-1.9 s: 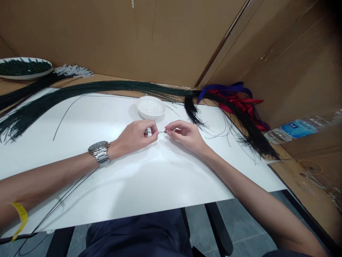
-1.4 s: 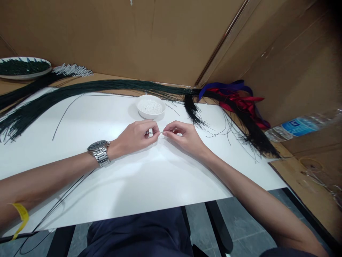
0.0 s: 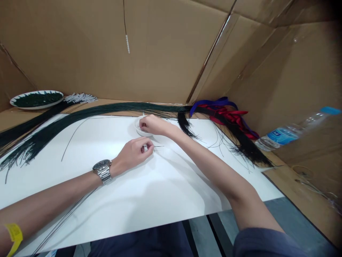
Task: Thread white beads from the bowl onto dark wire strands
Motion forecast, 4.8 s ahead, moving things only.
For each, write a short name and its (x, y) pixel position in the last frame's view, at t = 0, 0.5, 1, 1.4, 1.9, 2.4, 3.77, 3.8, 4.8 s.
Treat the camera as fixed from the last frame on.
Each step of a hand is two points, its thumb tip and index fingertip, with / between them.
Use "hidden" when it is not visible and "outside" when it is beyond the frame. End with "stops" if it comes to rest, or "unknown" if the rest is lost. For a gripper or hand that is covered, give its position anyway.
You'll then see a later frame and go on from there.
right hand: (146, 127)/(143, 131) (166, 137)/(166, 138) (166, 144)/(166, 145) (166, 144)/(167, 144) (171, 145)/(173, 146) (168, 144)/(171, 144) (166, 145)/(165, 144) stops

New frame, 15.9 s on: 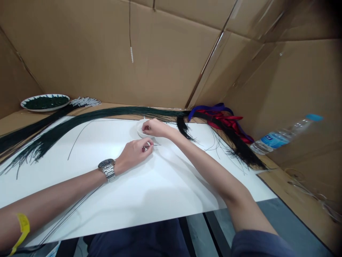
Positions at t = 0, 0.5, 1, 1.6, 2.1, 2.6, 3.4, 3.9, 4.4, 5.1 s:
right hand: (148, 131)/(145, 134) (150, 128)/(149, 131) (165, 145)/(162, 146) (162, 144)/(160, 143) (161, 147)/(160, 144) stops

